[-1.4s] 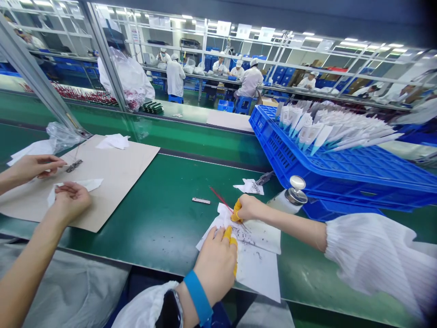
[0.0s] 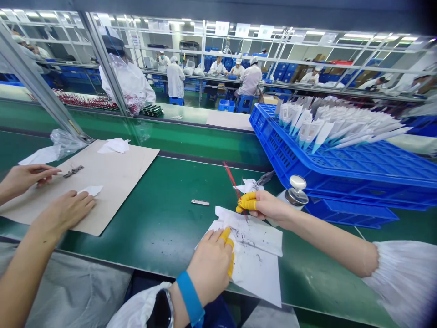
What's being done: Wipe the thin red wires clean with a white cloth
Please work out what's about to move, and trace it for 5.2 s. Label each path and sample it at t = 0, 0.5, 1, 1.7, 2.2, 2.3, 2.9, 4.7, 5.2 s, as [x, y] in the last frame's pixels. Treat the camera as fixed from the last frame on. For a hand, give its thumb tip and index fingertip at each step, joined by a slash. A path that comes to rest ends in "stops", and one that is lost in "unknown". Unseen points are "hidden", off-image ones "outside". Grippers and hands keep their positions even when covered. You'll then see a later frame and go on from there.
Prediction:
bundle of thin red wires: [236, 189] [268, 183] [274, 190] [280, 199] [285, 199] [287, 197] [305, 184] [247, 204] [249, 208]
crumpled white wiping cloth: [227, 231] [241, 233] [260, 238] [267, 253] [269, 252] [268, 251] [261, 259] [229, 232] [233, 235]
left hand: [225, 258]/[228, 253] [236, 223]/[236, 243] [255, 223]/[264, 234] [273, 237]/[278, 251] [282, 235]/[271, 257] [282, 236]/[272, 256] [270, 245]/[273, 259] [235, 236]/[247, 219] [208, 220]/[242, 216]
right hand: [241, 206]/[238, 209] [261, 208]/[252, 197] [263, 216]/[257, 213] [260, 229]/[257, 226] [266, 218]/[261, 215] [266, 216]/[262, 213] [286, 194]/[287, 190] unknown

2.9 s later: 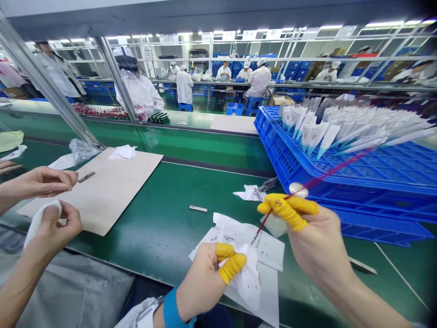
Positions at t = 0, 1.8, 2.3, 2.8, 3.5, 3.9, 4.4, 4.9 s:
bundle of thin red wires: [290, 196] [235, 213] [239, 217] [240, 215] [255, 210] [226, 197] [274, 260] [253, 240]
crumpled white wiping cloth: [247, 273] [216, 242] [222, 245] [224, 266] [227, 280] [219, 262] [247, 299] [245, 301]
left hand: [254, 259]/[262, 274] [213, 248]/[239, 229] [194, 229]/[236, 225] [217, 248]/[240, 249] [217, 250]/[231, 273] [158, 223]/[160, 224] [226, 267]/[233, 282] [246, 281]/[257, 296]

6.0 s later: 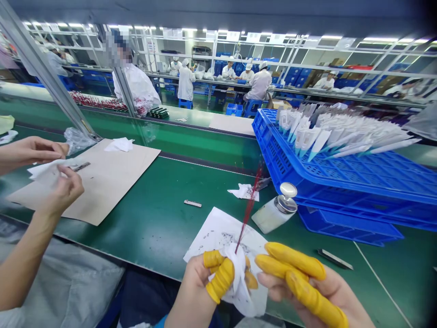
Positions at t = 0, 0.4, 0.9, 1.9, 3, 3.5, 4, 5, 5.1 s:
bundle of thin red wires: [248, 210] [260, 218] [268, 218] [290, 220] [290, 226] [284, 217] [266, 214] [252, 220] [253, 222]
crumpled white wiping cloth: [237, 278] [237, 261] [238, 263] [240, 273] [246, 271] [238, 253] [248, 269] [252, 273] [252, 274]
left hand: [239, 263]/[251, 263] [237, 260]/[240, 254] [241, 261]/[244, 260] [245, 272]/[247, 271] [109, 183]/[112, 189] [229, 234]/[246, 239] [185, 222]/[197, 225] [258, 252]/[268, 271] [258, 253]/[266, 264]

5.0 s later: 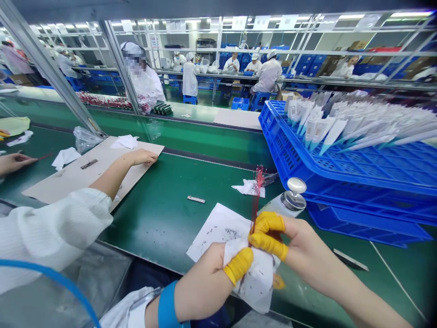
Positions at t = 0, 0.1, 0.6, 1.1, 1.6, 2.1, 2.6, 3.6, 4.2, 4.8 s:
bundle of thin red wires: [255, 217] [256, 219] [285, 239] [299, 253] [262, 242] [239, 238] [250, 235] [275, 238] [276, 241] [295, 236]
crumpled white wiping cloth: [254, 272] [254, 272] [273, 284] [290, 305] [266, 289] [240, 275] [253, 276] [252, 293] [247, 302] [238, 288]
stained white tissue sheet: [220, 238] [220, 238] [220, 238] [220, 238] [220, 238] [225, 238] [229, 242] stops
solvent dispenser bottle with metal lid: [285, 205] [285, 205] [285, 205] [285, 205] [285, 205] [285, 205] [265, 195] stops
left hand: [260, 250]/[272, 269] [261, 251]/[269, 263] [283, 265]/[291, 296] [298, 282]/outside [272, 277]/[268, 286] [243, 261]/[241, 264] [262, 252]/[258, 257] [260, 279]/[275, 289] [265, 293]/[260, 304] [259, 286]/[254, 300]
right hand: [247, 238]/[256, 247] [250, 238]/[257, 247] [275, 252]/[274, 257] [283, 274]/[281, 275] [291, 268]/[276, 252] [270, 247]/[267, 234] [268, 212]/[279, 200] [262, 244]/[259, 245] [263, 245]/[261, 248] [284, 239]/[279, 246]

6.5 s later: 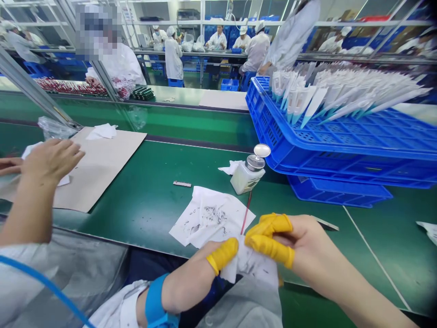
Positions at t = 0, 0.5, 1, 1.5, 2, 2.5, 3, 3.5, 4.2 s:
crumpled white wiping cloth: [251, 264] [254, 283] [244, 288] [234, 239] [244, 257] [244, 269] [244, 272] [241, 274] [239, 281]
left hand: [239, 236]/[253, 259] [256, 256]/[260, 273] [254, 270]/[238, 299] [223, 238]/[243, 244] [242, 250]/[243, 268] [257, 260]/[255, 267] [267, 272]/[259, 275] [260, 272]/[253, 283] [252, 279]/[242, 288]
right hand: [244, 246]/[247, 246] [241, 247]/[244, 251] [259, 230]/[260, 236] [260, 233]/[264, 234] [242, 237]/[245, 240] [238, 248]/[236, 238] [250, 243]/[250, 238] [263, 224]/[267, 229] [281, 226]/[286, 227]

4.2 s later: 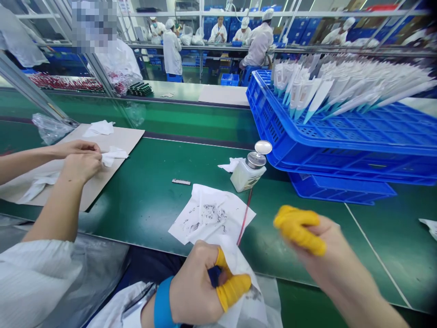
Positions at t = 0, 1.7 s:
right hand: [283, 227]/[287, 227] [343, 246]/[336, 238]

